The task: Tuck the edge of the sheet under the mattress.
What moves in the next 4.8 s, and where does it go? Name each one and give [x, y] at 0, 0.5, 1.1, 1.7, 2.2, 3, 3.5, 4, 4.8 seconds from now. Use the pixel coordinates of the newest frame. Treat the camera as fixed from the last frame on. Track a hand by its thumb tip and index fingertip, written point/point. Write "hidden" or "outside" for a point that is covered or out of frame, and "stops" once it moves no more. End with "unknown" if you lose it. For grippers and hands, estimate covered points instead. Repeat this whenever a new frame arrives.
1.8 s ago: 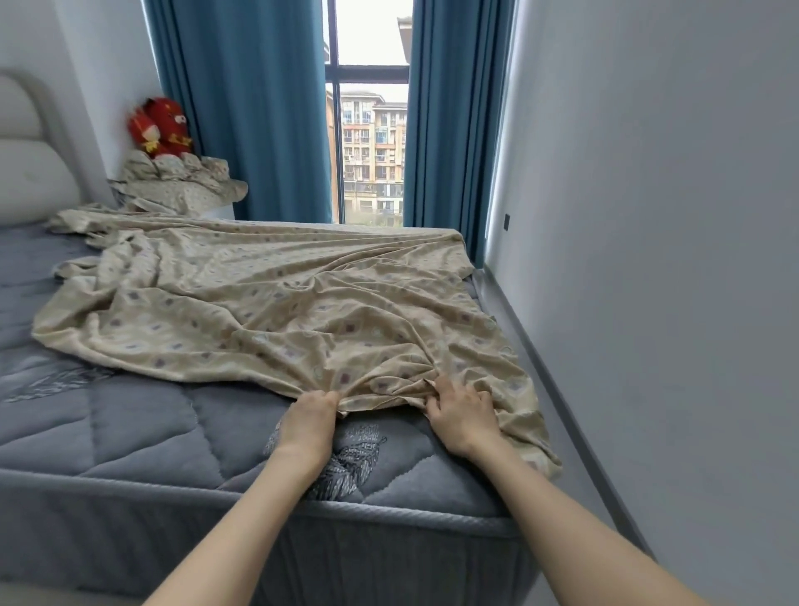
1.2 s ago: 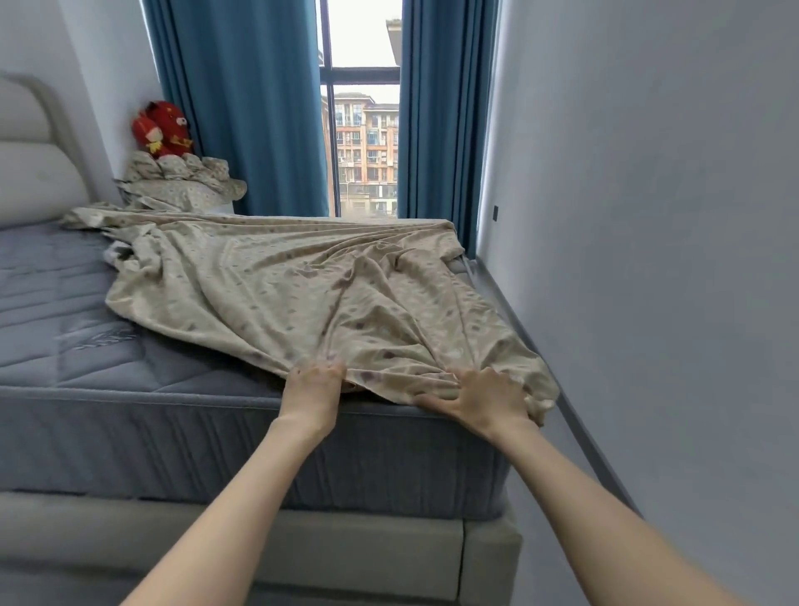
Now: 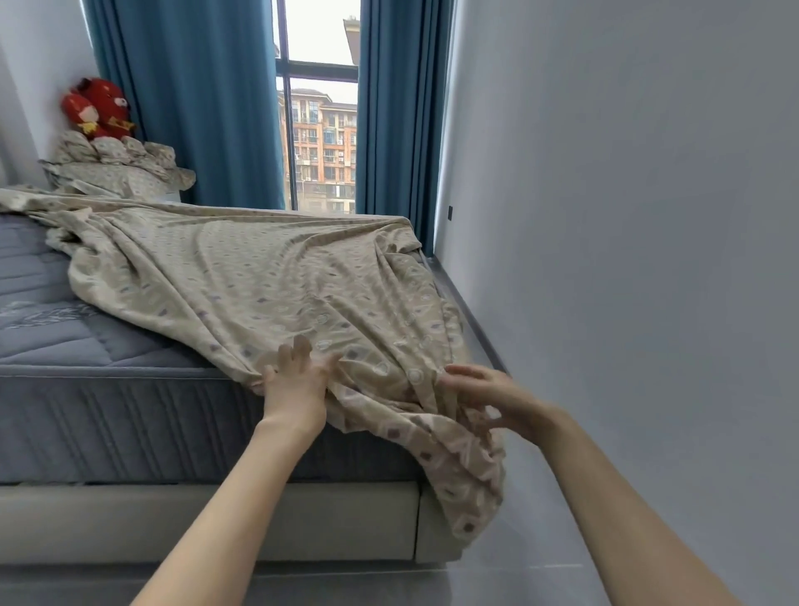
left hand: [324, 393]/[344, 340] [341, 404]/[367, 354] [340, 375]/[356, 376] [330, 409]/[328, 422] [336, 439]/[335, 440] [414, 366]/[412, 345] [427, 365]/[419, 362] [418, 364]/[420, 367] [351, 376]/[348, 339]
right hand: [437, 380]/[442, 369] [474, 369]/[471, 378] [507, 349]/[505, 348] [550, 391]/[536, 377] [473, 427]/[472, 429] [470, 346]/[462, 368] [488, 363]/[494, 364] [473, 381]/[455, 407] [482, 344]/[472, 343]

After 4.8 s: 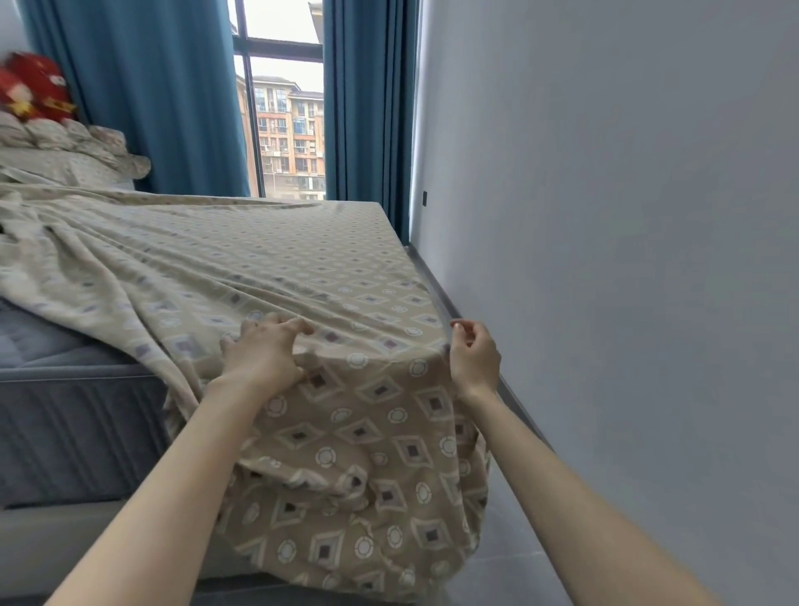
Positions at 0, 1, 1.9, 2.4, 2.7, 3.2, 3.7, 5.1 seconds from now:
beige patterned bed sheet: [225, 269] [201, 269] [184, 272] [172, 277] [175, 278] [187, 277] [195, 277] [183, 280]
left hand: [315, 365]/[312, 325] [150, 359]/[138, 378] [96, 347]/[138, 342] [29, 469]/[19, 474] [78, 461]/outside [223, 382]/[238, 345] [244, 362]/[258, 363] [207, 356]/[217, 356]
right hand: [460, 324]/[450, 324] [287, 353]/[297, 336] [289, 360]/[310, 354] [282, 373]/[312, 355] [307, 390]/[309, 356] [408, 408]/[413, 391] [455, 390]/[457, 391] [348, 428]/[341, 421]

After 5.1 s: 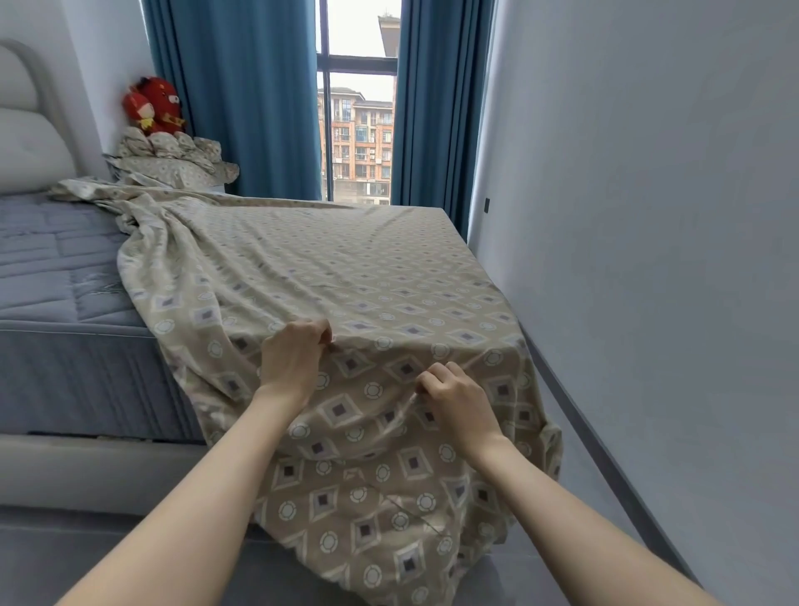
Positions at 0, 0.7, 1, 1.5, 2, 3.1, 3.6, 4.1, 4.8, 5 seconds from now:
beige patterned bed sheet: [306, 267] [304, 269] [306, 268] [330, 274] [332, 272] [255, 265] stops
left hand: [320, 331]/[326, 332] [379, 364]/[378, 347] [428, 391]/[435, 379] [507, 379]/[523, 347] [497, 368]/[514, 332] [517, 146]/[512, 160] outside outside/[506, 0] [476, 136]/[468, 146] [464, 162]/[457, 170]
right hand: [428, 407]/[425, 398] [482, 422]/[488, 440] [557, 445]/[541, 461] [557, 447]/[544, 470] [515, 489]/[519, 488] [622, 255]/[607, 267] outside [633, 42]/[620, 67] [528, 175]/[523, 187] [507, 199]/[502, 209]

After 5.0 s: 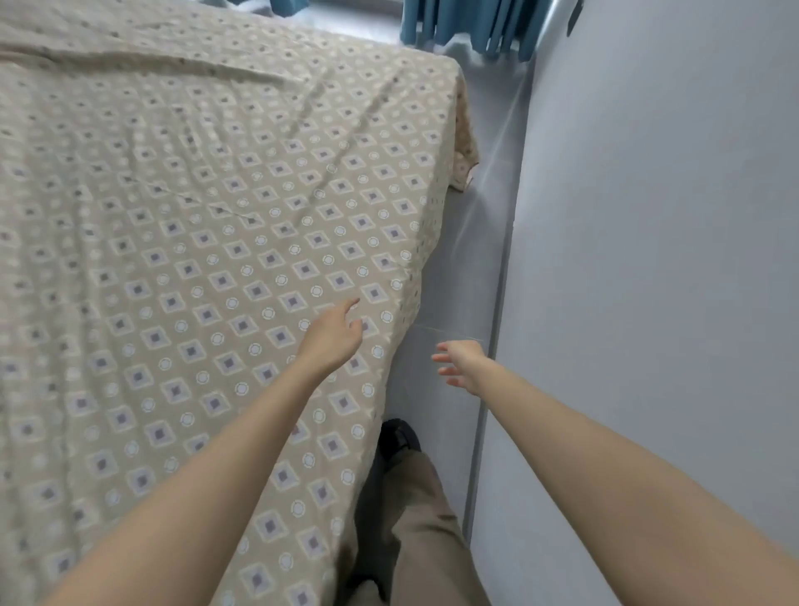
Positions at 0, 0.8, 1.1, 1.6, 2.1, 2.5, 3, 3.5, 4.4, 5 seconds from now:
beige patterned bed sheet: [144, 237] [219, 290] [226, 293] [231, 292] [236, 296] [229, 305] [233, 318] [237, 330] [225, 358] [201, 322]
left hand: [355, 317]/[356, 293] [362, 295]/[362, 274] [363, 302]/[364, 275] [374, 301]/[377, 279] [370, 310]/[371, 285] [352, 341]/[353, 314] [347, 354]/[348, 326] [350, 359]/[349, 331] [335, 410]/[335, 380] [341, 388]/[344, 359]
right hand: [446, 349]/[437, 351] [394, 322]/[378, 333] [389, 331]/[380, 337] [404, 336]/[402, 335] [392, 338]/[388, 340] [370, 397]/[366, 425] [368, 412]/[373, 413] [363, 409]/[362, 416] [352, 459]/[348, 475] [391, 425]/[380, 426]

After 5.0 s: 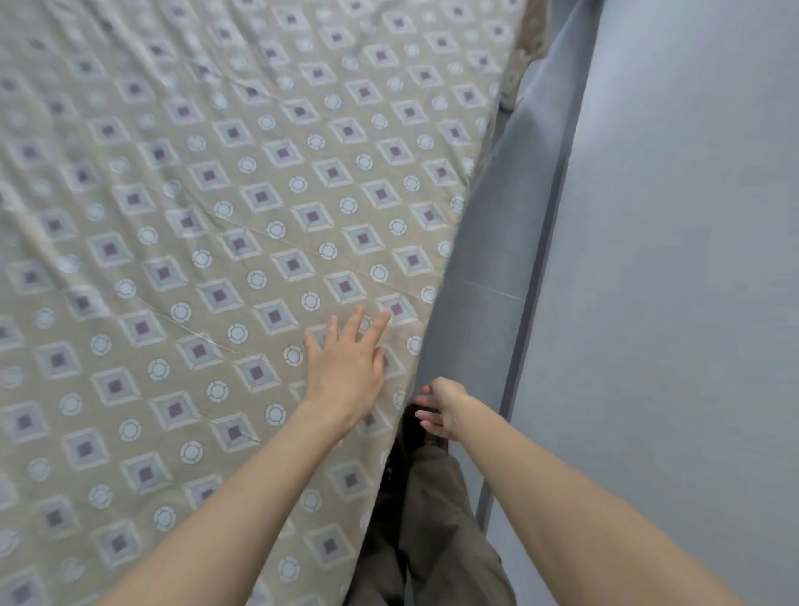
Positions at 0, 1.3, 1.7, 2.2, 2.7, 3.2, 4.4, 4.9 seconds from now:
beige patterned bed sheet: [169, 219] [276, 119] [268, 133] [90, 95] stops
left hand: [379, 341]/[384, 301] [445, 113]/[446, 81] [453, 118]/[452, 85] [453, 84]/[454, 63] outside unknown
right hand: [433, 393]/[417, 394] [447, 201]/[450, 195] [455, 188]/[446, 188] [498, 161]/[486, 168] outside unknown

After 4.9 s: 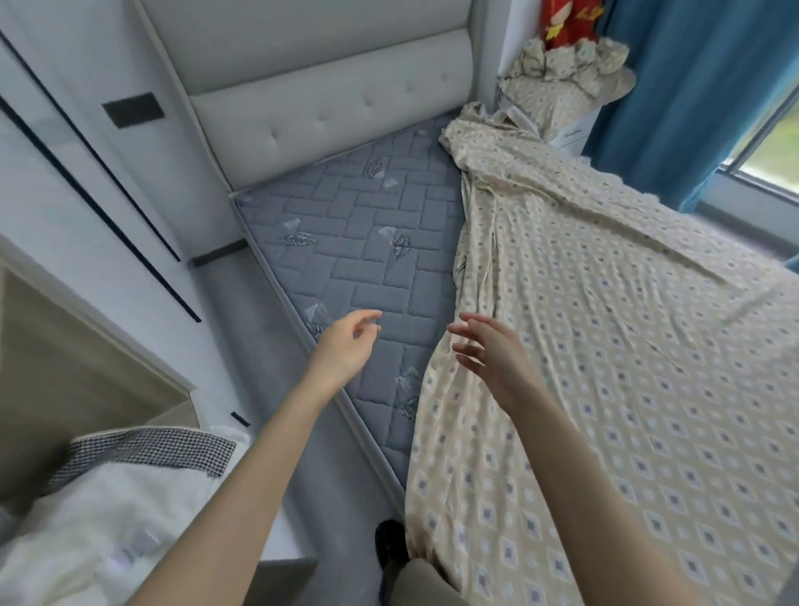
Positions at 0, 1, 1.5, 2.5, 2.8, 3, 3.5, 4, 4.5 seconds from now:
beige patterned bed sheet: [599, 319] [599, 319] [599, 319] [540, 276] [505, 247] [493, 234] [480, 217] [475, 217] [458, 211]
left hand: [369, 326]/[381, 314] [415, 241]/[423, 245] [441, 270]/[441, 274] [432, 217]/[432, 223] [402, 188]/[401, 192] [386, 181]/[385, 182] [339, 167]/[344, 162] [331, 144]/[327, 140] [353, 177]/[345, 199]
right hand: [468, 323]/[457, 315] [454, 286]/[448, 283] [446, 301]/[452, 299] [441, 277]/[449, 274] [399, 242]/[405, 244] [369, 222]/[385, 229] [363, 190]/[364, 198] [347, 207]/[348, 205] [331, 203]/[326, 198]

